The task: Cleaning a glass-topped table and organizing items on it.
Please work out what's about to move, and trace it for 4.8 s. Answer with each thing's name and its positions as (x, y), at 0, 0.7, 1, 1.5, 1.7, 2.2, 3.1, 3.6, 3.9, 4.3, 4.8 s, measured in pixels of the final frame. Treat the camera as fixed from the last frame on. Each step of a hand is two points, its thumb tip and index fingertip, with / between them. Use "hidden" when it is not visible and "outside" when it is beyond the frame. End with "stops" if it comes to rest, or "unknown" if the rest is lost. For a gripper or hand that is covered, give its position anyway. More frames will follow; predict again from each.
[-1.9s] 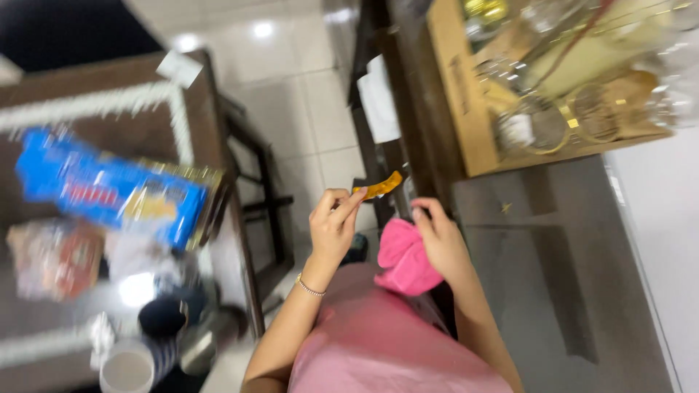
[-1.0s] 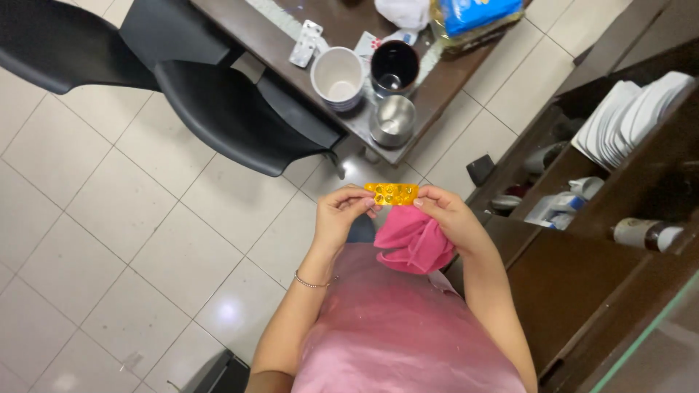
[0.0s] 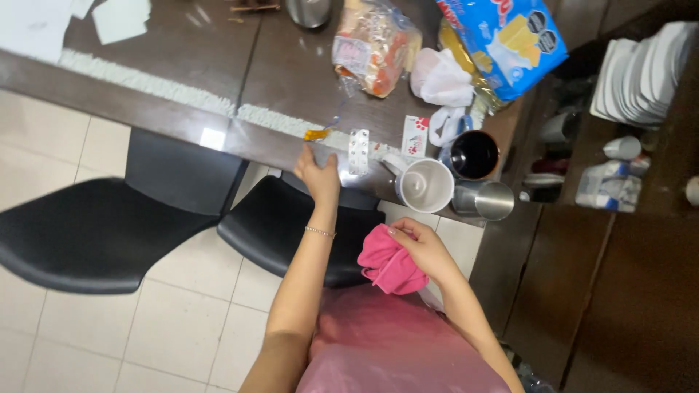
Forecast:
orange pill blister pack: (317, 134) (368, 126) (368, 126) (368, 126) (368, 126) hidden hidden hidden hidden hidden hidden
pink cleaning cloth: (391, 261) (552, 319) (567, 345) outside outside outside outside outside outside outside outside
left hand: (333, 154)/(309, 141) (556, 300)/(582, 275) (588, 331)/(594, 310) outside outside outside outside outside outside outside outside
right hand: (391, 231)/(387, 233) (582, 326)/(573, 299) (572, 357)/(626, 354) outside outside outside outside (671, 249)/outside (677, 274)/outside (682, 273)/outside (693, 289)/outside

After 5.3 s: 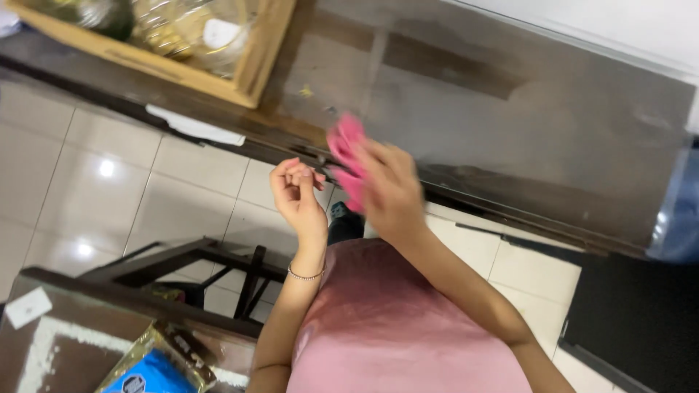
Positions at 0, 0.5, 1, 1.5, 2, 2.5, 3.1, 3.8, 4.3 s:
pink cleaning cloth: (349, 162) (471, 157) (597, 184) (500, 153) (354, 114) (327, 54) (357, 47) (499, 71) (608, 116)
left hand: (307, 170)/(297, 161) (403, 153)/(398, 143) (459, 154)/(456, 145) (389, 145)/(384, 139) (316, 123)/(313, 113) (338, 90)/(321, 60) (395, 94)/(351, 53) (542, 130)/(506, 76) (634, 180)/(612, 114)
right hand: (367, 182)/(357, 151) (476, 167)/(479, 143) (606, 185)/(624, 168) (488, 158)/(509, 116) (341, 142)/(334, 103) (316, 74)/(315, 30) (356, 38)/outside (495, 65)/(515, 28) (600, 109)/(628, 82)

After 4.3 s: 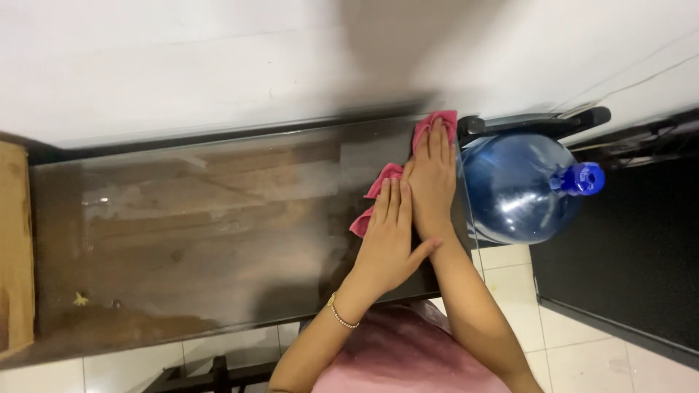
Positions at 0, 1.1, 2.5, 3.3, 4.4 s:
pink cleaning cloth: (408, 172) (258, 200) (216, 264) (408, 202) (428, 197)
left hand: (440, 239)/(400, 180) (261, 226)/(216, 197) (189, 265)/(162, 245) (381, 236)/(382, 216) (431, 290)/(428, 220)
right hand: (410, 157)/(423, 126) (263, 193)/(244, 174) (194, 265)/(168, 243) (407, 188)/(415, 160) (469, 170)/(474, 179)

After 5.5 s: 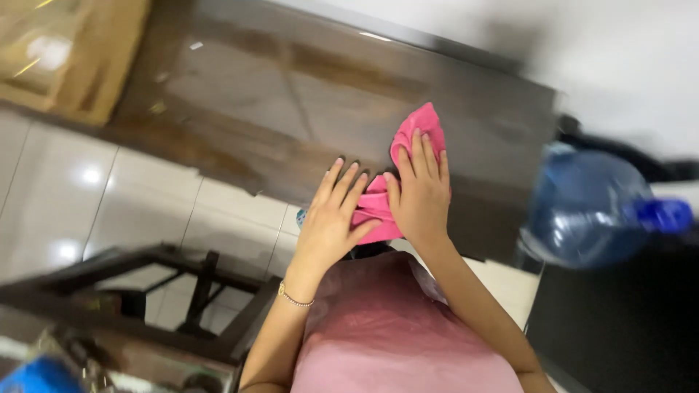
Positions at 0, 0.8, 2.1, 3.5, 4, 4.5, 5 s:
pink cleaning cloth: (401, 175) (149, 214) (173, 93) stops
wooden tray: (66, 55) (66, 55) (68, 6) (57, 18) outside stops
left hand: (377, 221)/(363, 175) (189, 229)/(140, 202) (106, 98)/(37, 106) (114, 122)/(46, 122) (33, 93)/outside outside outside
right hand: (386, 176)/(401, 147) (198, 178)/(177, 175) outside outside outside outside outside

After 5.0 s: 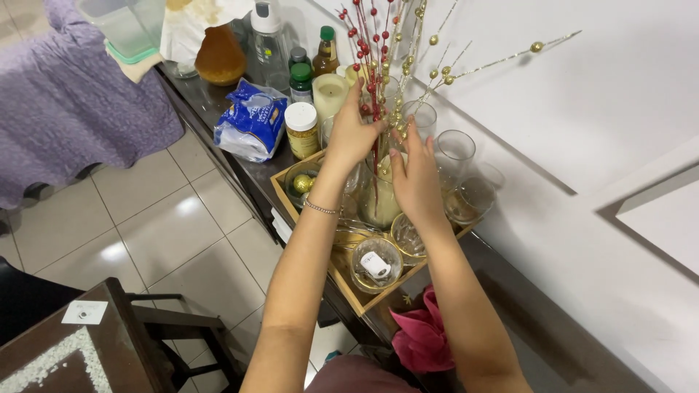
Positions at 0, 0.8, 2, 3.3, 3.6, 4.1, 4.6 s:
red and gold berry sprigs: (389, 71) (376, 88) (390, 150) stops
gold-rimmed glass with white item inside: (376, 263) (376, 263) (369, 257) (372, 259) (368, 260) (379, 250) (379, 249)
metal tongs: (356, 234) (356, 234) (351, 225) (352, 227) (347, 230) (335, 241) (337, 243)
left hand: (382, 122)/(361, 77) (377, 145)/(368, 114) (342, 230)/(350, 208) (337, 223)/(349, 208) (330, 226)/(347, 211) (317, 229)/(334, 218) (318, 230)/(330, 226)
right hand: (394, 151)/(413, 115) (380, 157)/(394, 129) (395, 253)/(404, 252) (371, 294)/(367, 281) (380, 293)/(374, 280) (390, 284)/(387, 275) (376, 279)/(372, 267)

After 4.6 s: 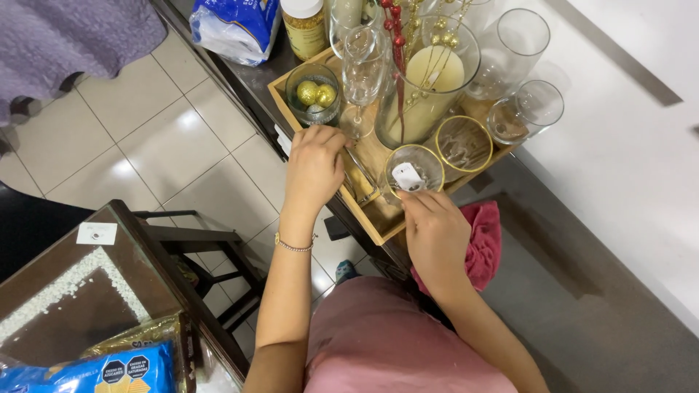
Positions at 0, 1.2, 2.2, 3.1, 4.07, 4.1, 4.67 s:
pink cleaning cloth: (467, 249) (467, 249) (458, 243) (419, 232) (413, 275) (414, 279) (472, 370)
wooden tray: (391, 127) (391, 127) (391, 127) (409, 104) (402, 150) (405, 155) (479, 252)
gold-rimmed glass with white item inside: (412, 175) (430, 159) (441, 149) stops
empty gold-rimmed glass: (463, 144) (476, 128) (490, 117) stops
metal tongs: (359, 175) (372, 142) stops
left hand: (335, 154)/(347, 147) (402, 201)/(403, 141) (370, 194)/(316, 157) (319, 126)/(278, 97) (305, 114)/(318, 100) (306, 119)/(319, 104) (353, 195)/(370, 177)
right hand: (407, 205)/(400, 193) (461, 169)/(468, 159) (436, 238)/(458, 210) (424, 199)/(465, 178) (428, 252)/(465, 227) (430, 255)/(468, 230) (487, 337)/(522, 315)

